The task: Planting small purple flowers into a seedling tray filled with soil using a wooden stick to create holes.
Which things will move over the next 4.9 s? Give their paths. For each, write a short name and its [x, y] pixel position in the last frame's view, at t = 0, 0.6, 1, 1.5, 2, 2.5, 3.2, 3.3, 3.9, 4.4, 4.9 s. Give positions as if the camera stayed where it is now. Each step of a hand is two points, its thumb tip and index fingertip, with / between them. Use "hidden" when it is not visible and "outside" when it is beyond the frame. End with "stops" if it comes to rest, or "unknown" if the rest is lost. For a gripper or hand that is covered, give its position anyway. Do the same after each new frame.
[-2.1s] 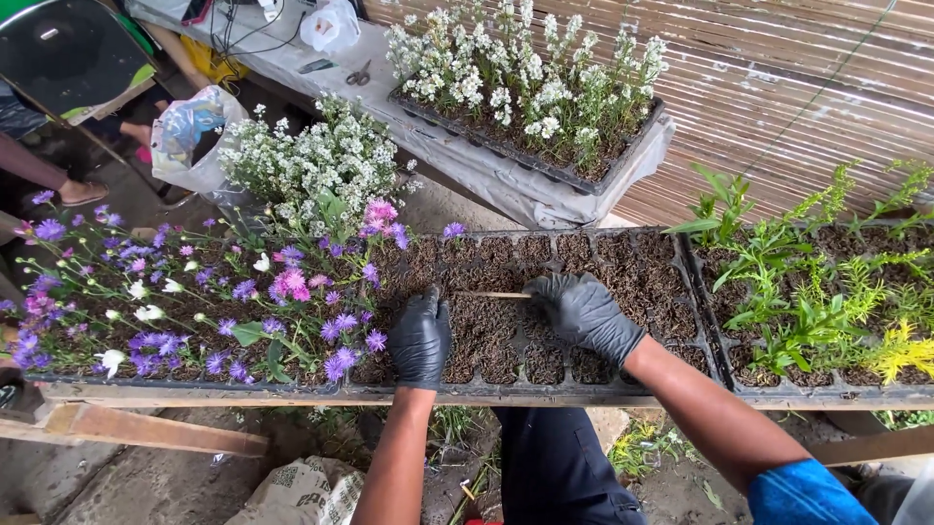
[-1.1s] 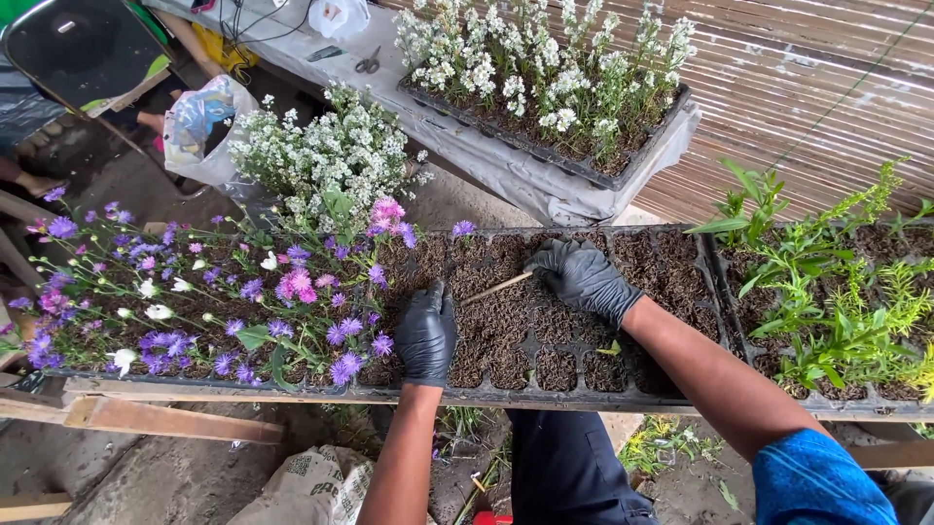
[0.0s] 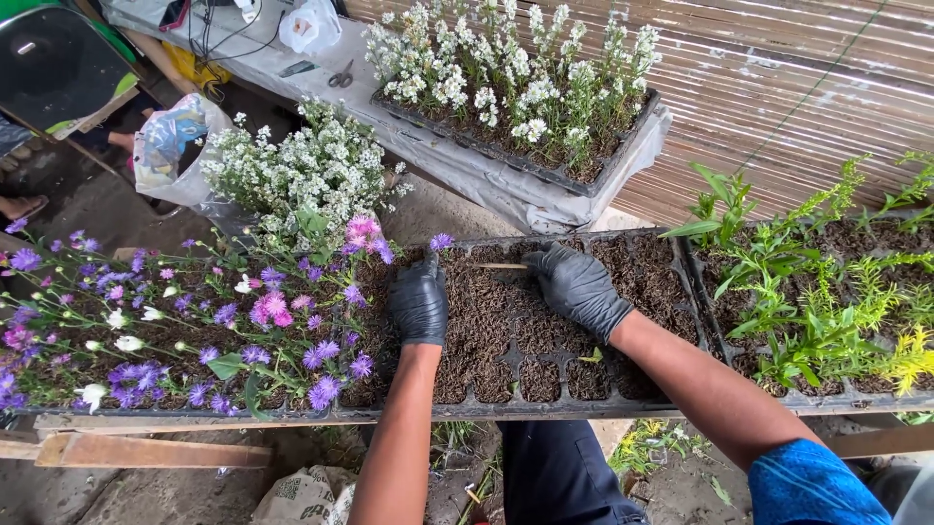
thin wooden stick: [505, 265] [505, 267] [495, 266] [485, 269] [485, 270] [481, 260] [492, 262] [493, 268] [490, 277] [502, 266] [501, 284]
left hand: [435, 277]/[430, 261] [440, 273]/[434, 264] [448, 268]/[440, 260] [447, 272]/[441, 268] [441, 278]/[436, 273] [442, 268]/[438, 259] [429, 278]/[427, 270] [436, 280]/[437, 268] [438, 286]/[442, 279] [437, 287]/[438, 269] [465, 309]/[466, 298]
right hand: [543, 284]/[535, 274] [539, 282]/[531, 274] [522, 285]/[511, 275] [522, 289]/[504, 286] [524, 290]/[502, 284] [527, 275]/[502, 265] [522, 284]/[502, 272] [529, 290]/[510, 276] [531, 298]/[512, 294] [539, 295]/[516, 284] [545, 313]/[520, 302]

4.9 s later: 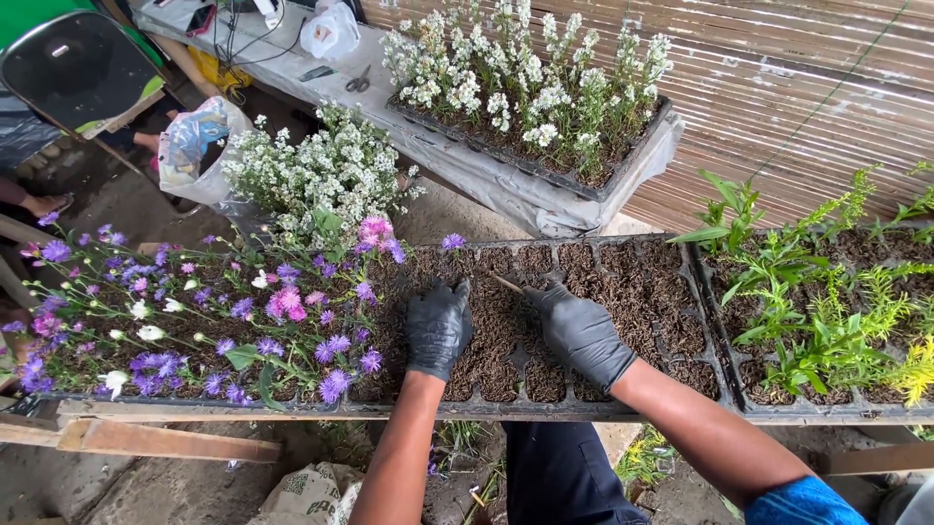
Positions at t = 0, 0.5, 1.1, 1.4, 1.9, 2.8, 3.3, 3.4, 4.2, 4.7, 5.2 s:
thin wooden stick: [509, 284] [490, 294] [475, 276] [467, 283] [503, 277] [526, 287] [533, 311] [539, 313] [515, 220] [504, 216] [490, 215]
left hand: [474, 309]/[476, 298] [438, 306]/[436, 295] [438, 314]/[433, 300] [436, 314]/[431, 297] [451, 289]/[451, 277] [473, 304]/[477, 293] [491, 304]/[498, 287] [494, 305]/[500, 297] [487, 294]/[480, 280] stops
right hand: [553, 314]/[528, 303] [537, 317]/[510, 301] [519, 297]/[494, 284] [513, 302]/[485, 292] [548, 304]/[525, 287] [568, 308]/[546, 288] [572, 331]/[557, 313] [573, 328]/[558, 312] [519, 227]/[523, 237] [500, 224]/[504, 231] [479, 226]/[490, 238]

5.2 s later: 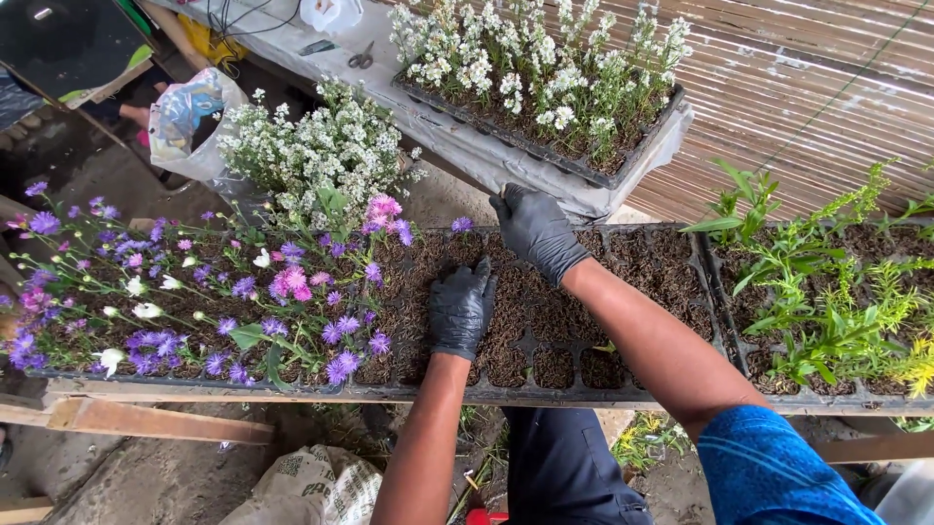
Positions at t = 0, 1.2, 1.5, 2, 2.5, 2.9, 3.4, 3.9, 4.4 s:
thin wooden stick: [502, 198] [504, 197] [512, 211] [539, 208] [567, 199] [567, 196] [550, 206] [543, 211] [552, 207]
right hand: [491, 209]/[501, 222] [497, 206]/[506, 219] [506, 220]/[523, 230] [551, 204]/[548, 211] [572, 207]/[568, 204] [568, 199]/[568, 198] [546, 217]/[552, 226] [539, 226]/[544, 235] [544, 217]/[551, 225]

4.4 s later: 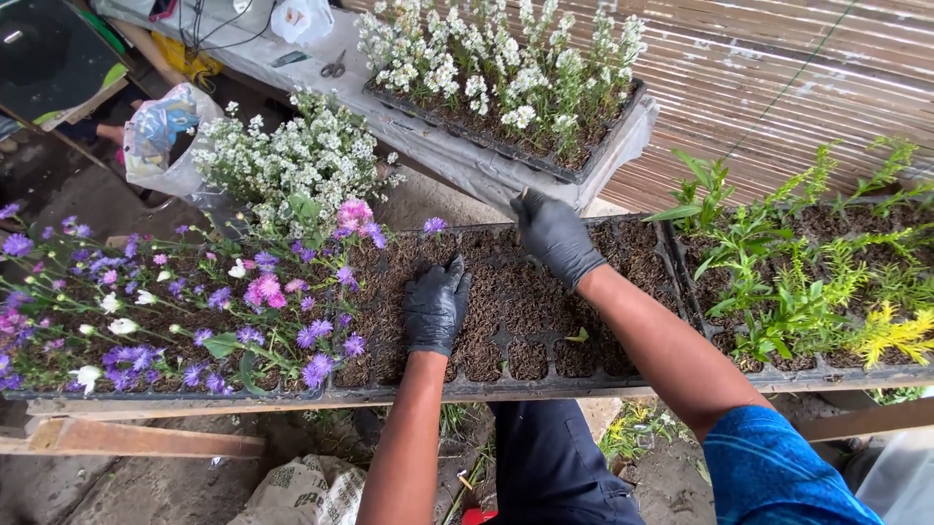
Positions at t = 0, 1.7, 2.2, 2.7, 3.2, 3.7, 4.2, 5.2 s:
thin wooden stick: [521, 203] [628, 301] stops
small purple flower sprig: hidden [411, 416] [411, 416] [411, 416] [411, 416] [411, 416] [404, 429] [319, 434]
left hand: [469, 276]/[462, 262] [349, 498]/[349, 486] [318, 489]/[318, 485] [285, 496]/[268, 495] [273, 503]/[253, 494] [286, 498]/[269, 487] [295, 500]/[272, 490] [339, 503]/[337, 497]
right hand: [512, 212]/[520, 221] [602, 442]/[586, 443] [475, 485]/[472, 473] [446, 438]/[455, 436] [487, 430]/[491, 420] [492, 429]/[487, 425] [444, 428]/[446, 423] [377, 454]/[371, 435]

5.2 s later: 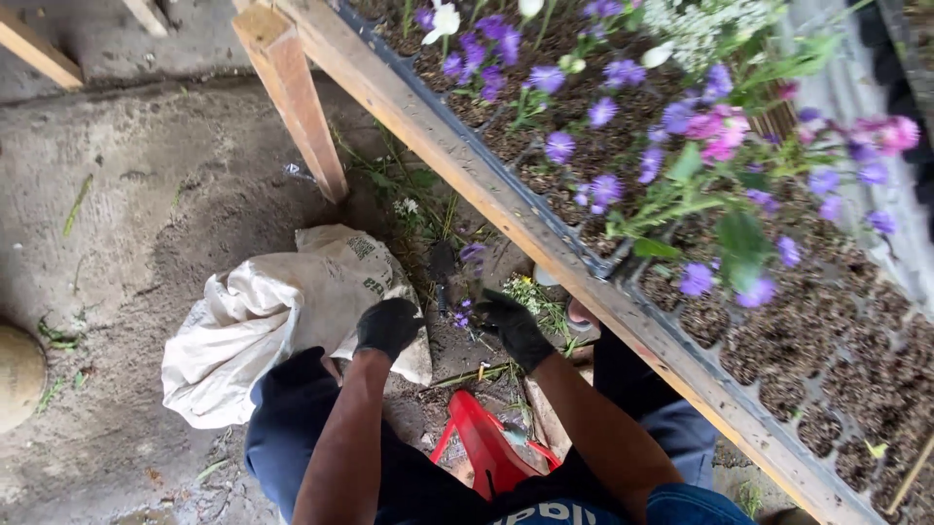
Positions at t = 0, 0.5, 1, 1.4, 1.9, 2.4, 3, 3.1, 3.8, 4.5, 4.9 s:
small purple flower sprig: [473, 260] [491, 308] [517, 350] [560, 362] [602, 370] [641, 361] outside outside [901, 243] [897, 238] [909, 248]
left hand: [423, 320]/[417, 310] [494, 348]/[485, 335] [539, 374]/[525, 361] [563, 391]/[553, 379] [563, 383]/[555, 372] [544, 348]/[536, 338] [511, 334]/[491, 320] [510, 336]/[493, 326] [539, 363]/[534, 362] [726, 427]/[755, 403] [746, 418]/[754, 398]
right hand: [485, 312]/[485, 290] [494, 362]/[505, 316] [535, 394]/[554, 337] [570, 387]/[577, 364] [579, 402]/[590, 393] [584, 371]/[602, 365] [888, 390]/[898, 392] outside [833, 261]/[836, 252] [847, 257]/[860, 247] [847, 260]/[852, 288]

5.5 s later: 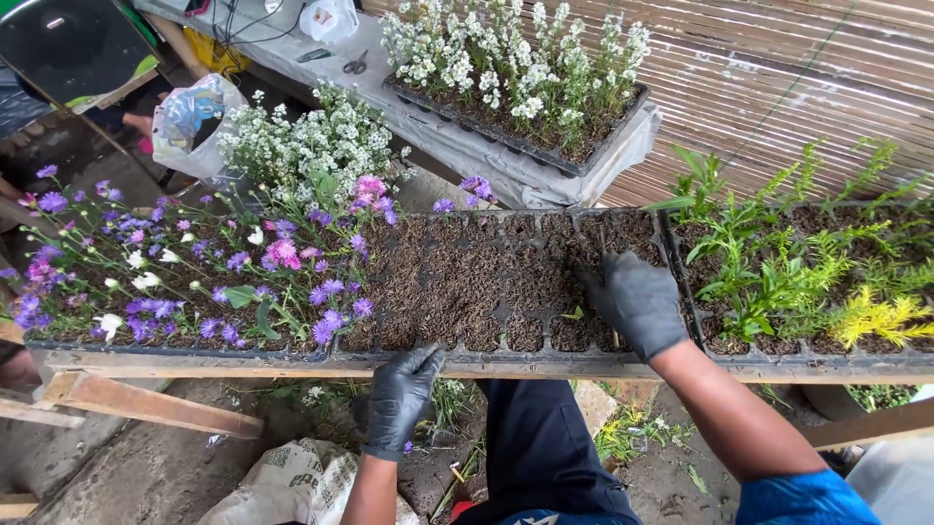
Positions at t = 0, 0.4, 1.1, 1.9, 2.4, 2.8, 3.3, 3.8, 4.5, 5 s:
thin wooden stick: [603, 244] [603, 262] [594, 270] [543, 264] [579, 272] [518, 278] [541, 271] [515, 250] [529, 247] [510, 228]
left hand: [443, 361]/[441, 345] [448, 336]/[443, 324] [450, 336]/[445, 323] [443, 321]/[438, 314] [442, 312]/[437, 306] [444, 313]/[441, 306] [461, 293]/[456, 280] [470, 271]/[465, 256] [476, 242]/[470, 233] [484, 238]/[469, 226]
right hand: [578, 272]/[615, 283] [609, 301]/[622, 306] [603, 320]/[609, 296] [546, 300]/[543, 283] [569, 321]/[575, 302] [514, 326]/[517, 298] [573, 283]/[561, 271] [545, 257]/[535, 247] [549, 264]/[550, 259] [542, 242]/[535, 242]

